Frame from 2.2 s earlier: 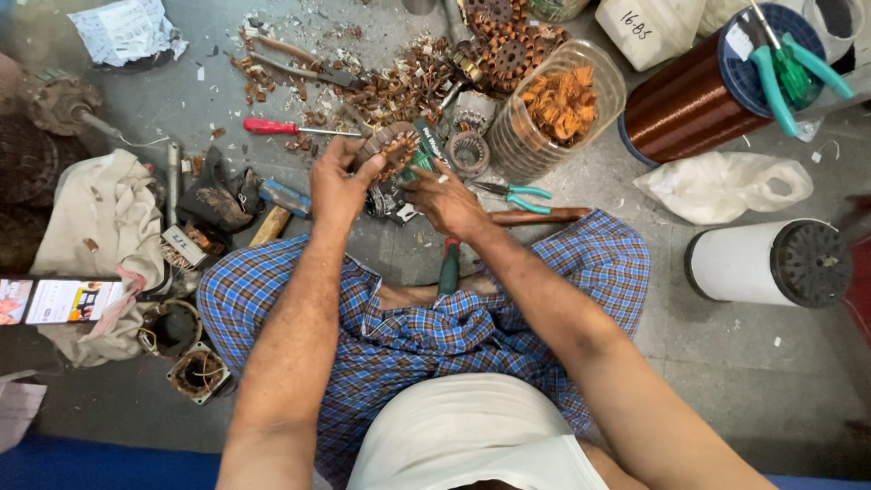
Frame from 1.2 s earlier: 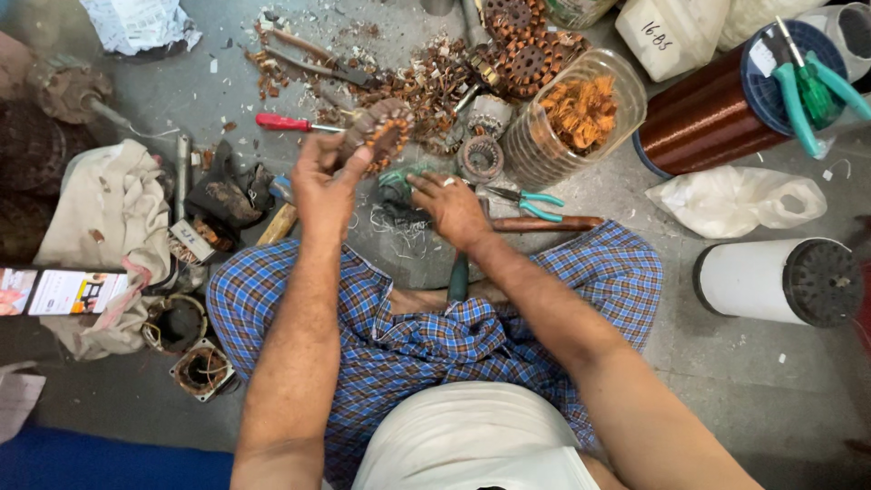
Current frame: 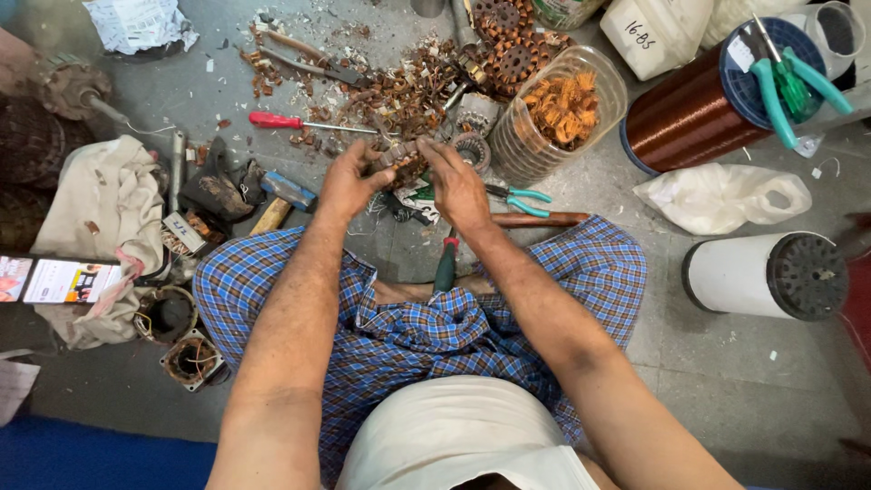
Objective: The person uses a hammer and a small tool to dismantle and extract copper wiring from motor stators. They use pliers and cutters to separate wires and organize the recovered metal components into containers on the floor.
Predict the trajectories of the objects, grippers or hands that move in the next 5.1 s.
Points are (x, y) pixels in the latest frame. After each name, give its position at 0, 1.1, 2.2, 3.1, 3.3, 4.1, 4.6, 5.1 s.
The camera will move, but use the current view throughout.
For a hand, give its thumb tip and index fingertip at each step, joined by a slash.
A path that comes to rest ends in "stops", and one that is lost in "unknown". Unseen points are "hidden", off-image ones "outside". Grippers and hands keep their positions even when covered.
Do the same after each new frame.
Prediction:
motor stator with copper windings: (404, 162) (407, 157) (406, 158) (411, 167) (409, 169) (414, 167) stops
chisel with green and red handle: (446, 263) (521, 121) (455, 83) (422, 111) (403, 109) (402, 108) (408, 113) (412, 112)
hammer with reddish-brown wooden handle: (524, 219) (524, 219) (524, 219) (524, 219) (524, 219) (521, 215) (632, 74) (612, 76)
left hand: (396, 175)/(380, 160) (399, 175)/(400, 139) (408, 169)/(407, 140) (424, 160)/(405, 145) (419, 155)/(406, 137) (424, 153)/(391, 158) (429, 156)/(397, 161) (431, 153)/(401, 155)
right hand: (432, 175)/(419, 139) (469, 143)/(489, 119) (427, 128)/(433, 95) (434, 139)/(411, 100) (427, 142)/(407, 104) (525, 235)/(526, 208) (540, 121)/(542, 53) (589, 115)/(581, 78)

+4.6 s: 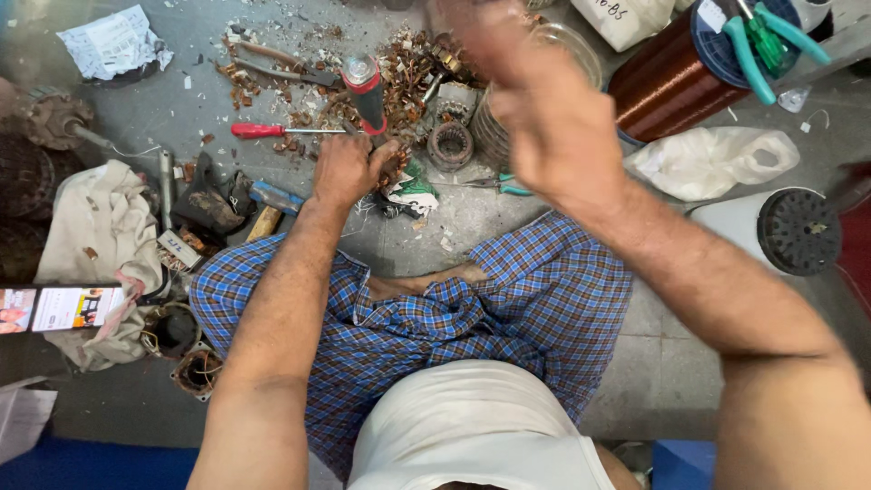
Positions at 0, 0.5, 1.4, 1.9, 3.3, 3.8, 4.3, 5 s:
chisel with green and red handle: (367, 103) (371, 102) (374, 97) (372, 94) (441, 197) (451, 183) (434, 108) (389, 116)
hammer with reddish-brown wooden handle: (476, 34) (455, 40) (479, 86) (489, 106) (469, 194) stops
left hand: (397, 145)/(367, 153) (400, 142)/(372, 147) (400, 142)/(372, 147) (397, 147)/(380, 146) (372, 161)/(378, 133) (371, 160)/(383, 125) (369, 169)/(380, 125) (378, 168)/(383, 140)
right hand: (474, 96)/(461, 24) (522, 84)/(506, 45) (562, 56)/outside (501, 142)/(500, 99) (423, 206)/(433, 182) (429, 188)/(438, 168) (406, 129)/(424, 99) (370, 133)/(388, 94)

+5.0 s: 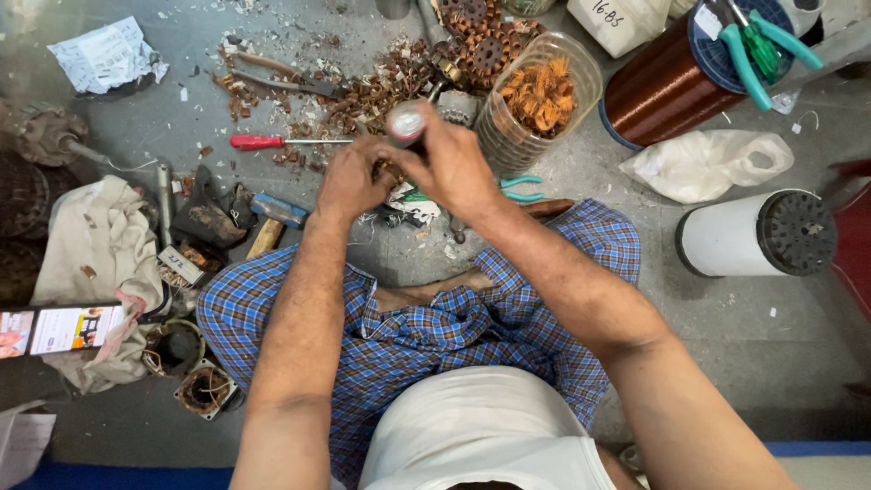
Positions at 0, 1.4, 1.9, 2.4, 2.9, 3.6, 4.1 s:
motor stator with copper windings: (388, 171) (399, 182) (404, 180) (406, 177) (410, 176) (400, 173) (394, 170)
chisel with green and red handle: (403, 133) (383, 122) (393, 122) (394, 117) (409, 126) (390, 119) (433, 243)
hammer with reddish-brown wooden handle: (528, 211) (525, 175) (522, 173) (517, 170) (507, 164) (508, 227) (496, 239)
left hand: (386, 182)/(390, 155) (405, 169)/(387, 156) (406, 171)/(389, 159) (412, 165)/(391, 154) (414, 168)/(398, 149) (385, 177)/(389, 160) (379, 169)/(401, 151)
right hand: (383, 150)/(402, 112) (532, 189)/(520, 159) (575, 122)/(562, 75) (517, 121)/(465, 76) (498, 146)/(458, 97) (452, 210)/(460, 162) (411, 251)/(413, 229)

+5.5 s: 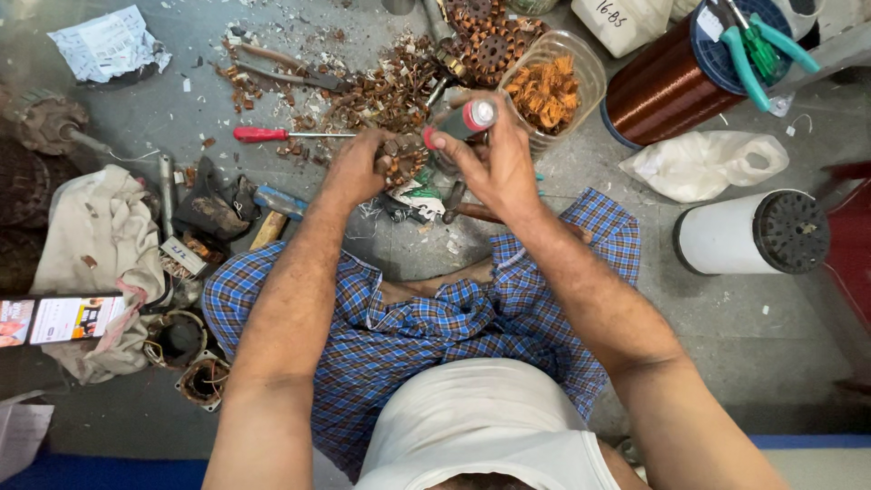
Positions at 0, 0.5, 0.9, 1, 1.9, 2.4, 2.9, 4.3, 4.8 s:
chisel with green and red handle: (453, 127) (437, 116) (395, 97) (388, 91) (392, 103) (392, 105) (397, 107) (402, 120) (467, 227)
hammer with reddish-brown wooden handle: (490, 215) (490, 215) (490, 215) (490, 215) (504, 210) (522, 85) hidden (537, 228) (537, 228)
left hand: (383, 166)/(392, 137) (380, 166)/(398, 134) (407, 151)/(396, 155) (407, 147)/(390, 153) (407, 154)/(380, 160) (409, 156)/(387, 155) (409, 161)/(386, 157) (375, 169)/(380, 158) (391, 168)/(409, 143)
right hand: (437, 137)/(459, 101) (417, 134)/(432, 93) (378, 123)/(400, 66) (374, 119)/(395, 60) (507, 223)/(501, 202) (529, 123)/(525, 50) (567, 89)/(552, 61) (387, 142)/(411, 90) (444, 241)/(460, 210)

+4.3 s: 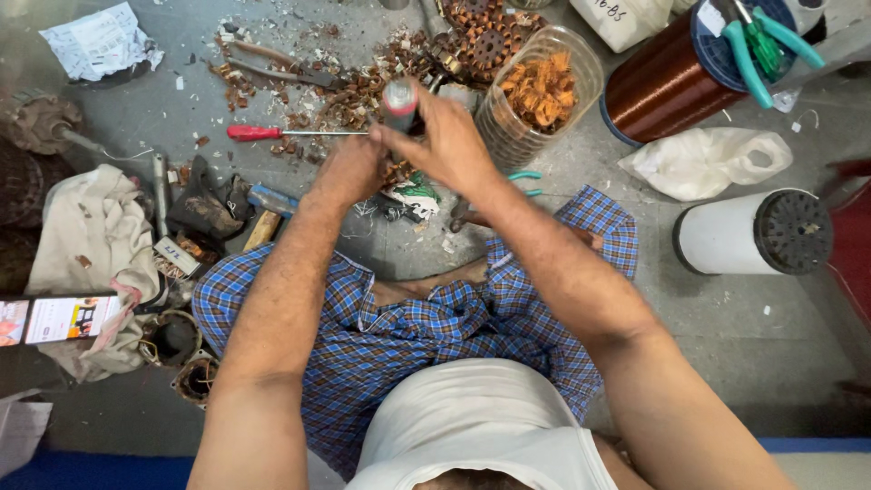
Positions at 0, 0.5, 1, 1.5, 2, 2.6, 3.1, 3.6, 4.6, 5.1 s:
motor stator with copper windings: (395, 169) (402, 156) (405, 155) (405, 159) (402, 160) (402, 161) (403, 163) (406, 162) (405, 154) (402, 161)
chisel with green and red handle: (399, 114) (463, 225) (465, 193) (465, 138) (436, 117) (392, 95) (396, 94) (403, 99) (400, 98) (409, 106)
hammer with reddish-brown wooden handle: (479, 219) (479, 219) (479, 219) (479, 219) (479, 219) (508, 219) (545, 84) (538, 68) (529, 66) (535, 222)
left hand: (372, 164)/(377, 153) (388, 163)/(406, 137) (384, 158)/(385, 137) (375, 171)/(403, 131) (400, 167)/(406, 136) (411, 150)/(388, 149) (412, 150)/(385, 150) (414, 152)/(387, 150) (410, 155)/(396, 137) (381, 161)/(395, 144)
right hand: (382, 137)/(406, 84) (440, 239)/(456, 207) (445, 201)/(456, 182) (444, 150)/(460, 123) (409, 132)/(430, 98) (481, 216)/(484, 183) (555, 135)/(575, 78) (554, 62)/(515, 45) (548, 124)/(539, 75) (425, 176)/(453, 101)

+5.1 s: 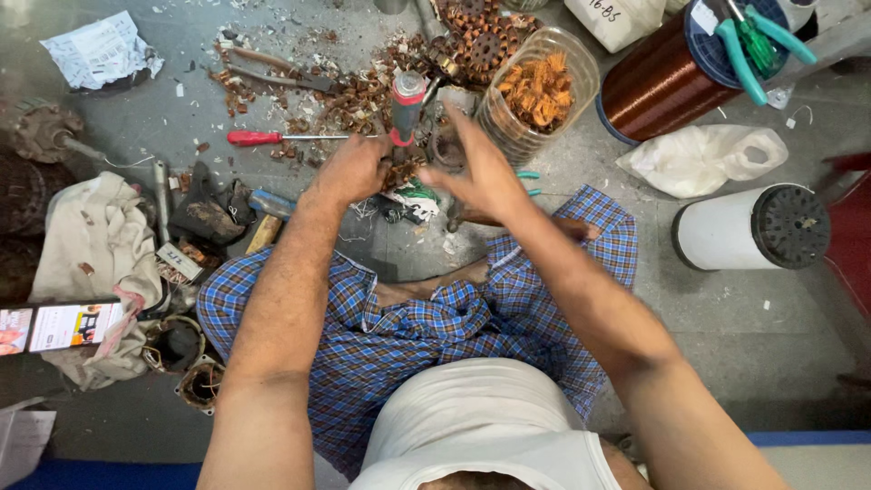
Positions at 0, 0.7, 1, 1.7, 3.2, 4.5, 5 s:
chisel with green and red handle: (404, 113) (463, 211) (464, 187) (444, 130) (377, 93) (385, 101) (390, 98)
hammer with reddish-brown wooden handle: (487, 219) (487, 219) (487, 219) (487, 219) (513, 219) (504, 64) hidden
left hand: (378, 167)/(392, 150) (397, 162)/(397, 134) (390, 153)/(388, 132) (372, 168)/(386, 131) (399, 145)/(376, 141) (398, 152)/(380, 148) (400, 154)/(381, 147)
right hand: (422, 179)/(447, 106) (441, 222)/(454, 193) (447, 200)/(459, 179) (425, 144)/(448, 107) (503, 222)/(491, 202) (576, 50)/(563, 48) (644, 35)/(625, 46)

